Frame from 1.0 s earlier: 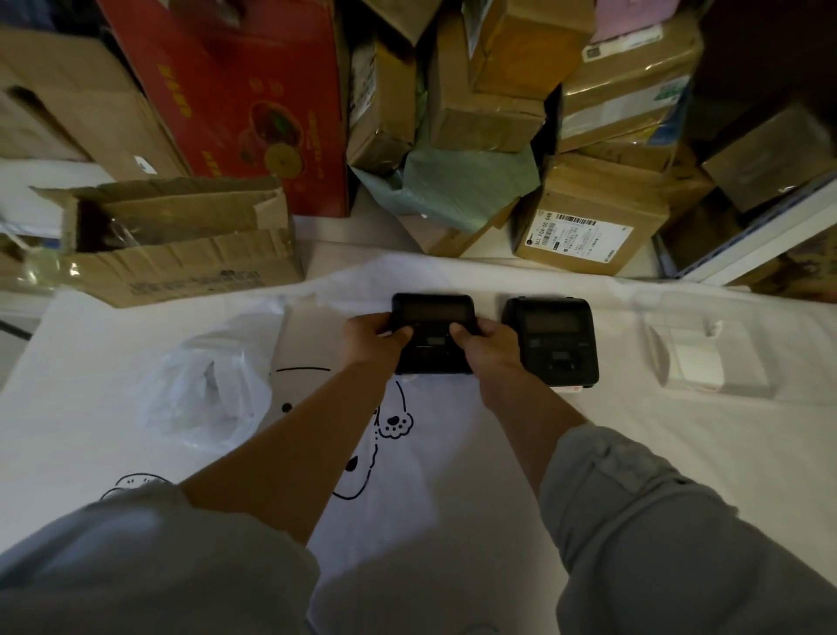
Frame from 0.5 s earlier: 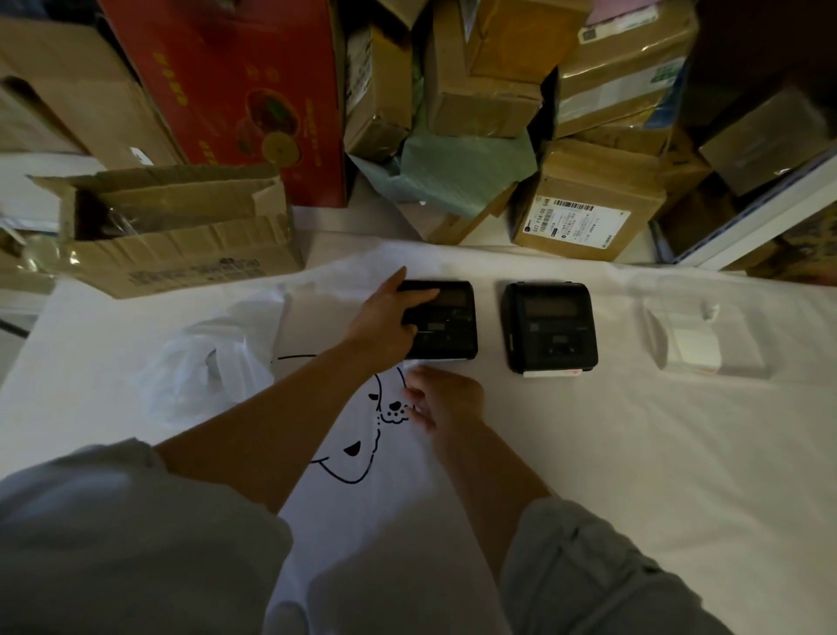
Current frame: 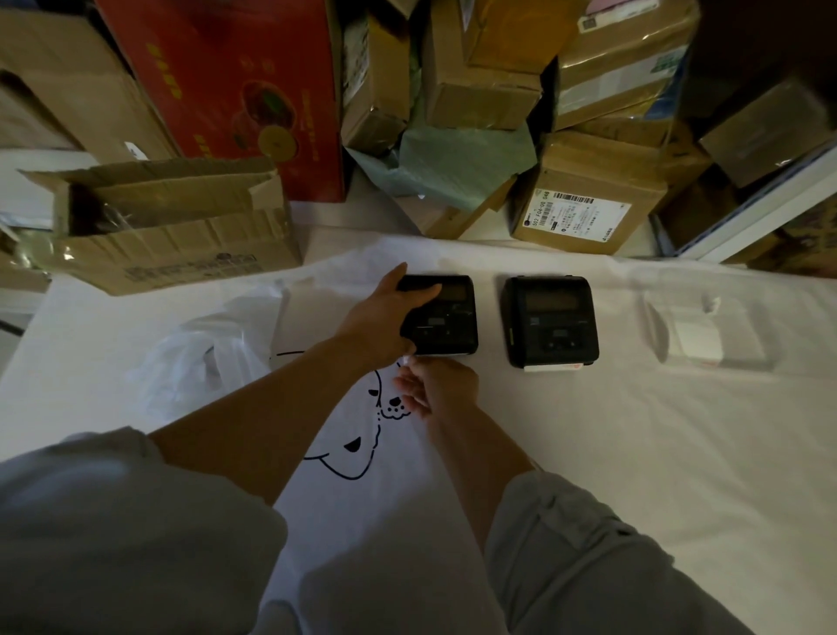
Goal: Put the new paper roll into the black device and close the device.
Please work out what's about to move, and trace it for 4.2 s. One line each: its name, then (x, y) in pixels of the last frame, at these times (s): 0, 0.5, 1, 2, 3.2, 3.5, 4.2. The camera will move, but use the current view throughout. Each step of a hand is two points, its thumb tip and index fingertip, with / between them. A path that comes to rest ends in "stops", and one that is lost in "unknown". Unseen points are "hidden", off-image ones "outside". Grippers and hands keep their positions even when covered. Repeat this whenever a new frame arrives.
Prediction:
left hand: (406, 346)/(433, 279) (409, 345)/(435, 278) (417, 336)/(441, 274) (412, 339)/(440, 270) (529, 341)/(565, 284) (521, 343)/(563, 280) (526, 356)/(564, 276)
right hand: (401, 363)/(401, 371) (409, 363)/(408, 367) (421, 361)/(419, 366) (431, 361)/(428, 355) (548, 362)/(548, 367) (539, 361)/(536, 363) (571, 353)/(566, 370)

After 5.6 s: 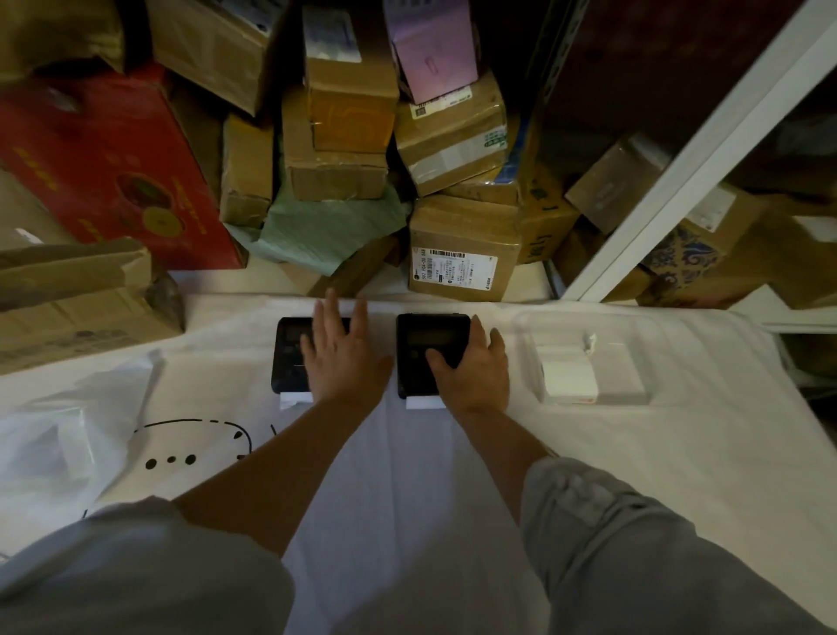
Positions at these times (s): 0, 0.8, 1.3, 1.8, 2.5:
white plastic bag: (68, 443) (68, 443) (110, 430) (54, 425) hidden
open brown cardboard box: (79, 306) (79, 306) (79, 306) (79, 306) (99, 328)
left hand: (390, 351)/(360, 287) (320, 362)/(333, 329) (66, 380)/(63, 337) (25, 365)/(59, 345) outside
right hand: (430, 348)/(479, 316) (393, 356)/(393, 325) (84, 432)/(132, 358) outside/(0, 351) outside/(29, 313)

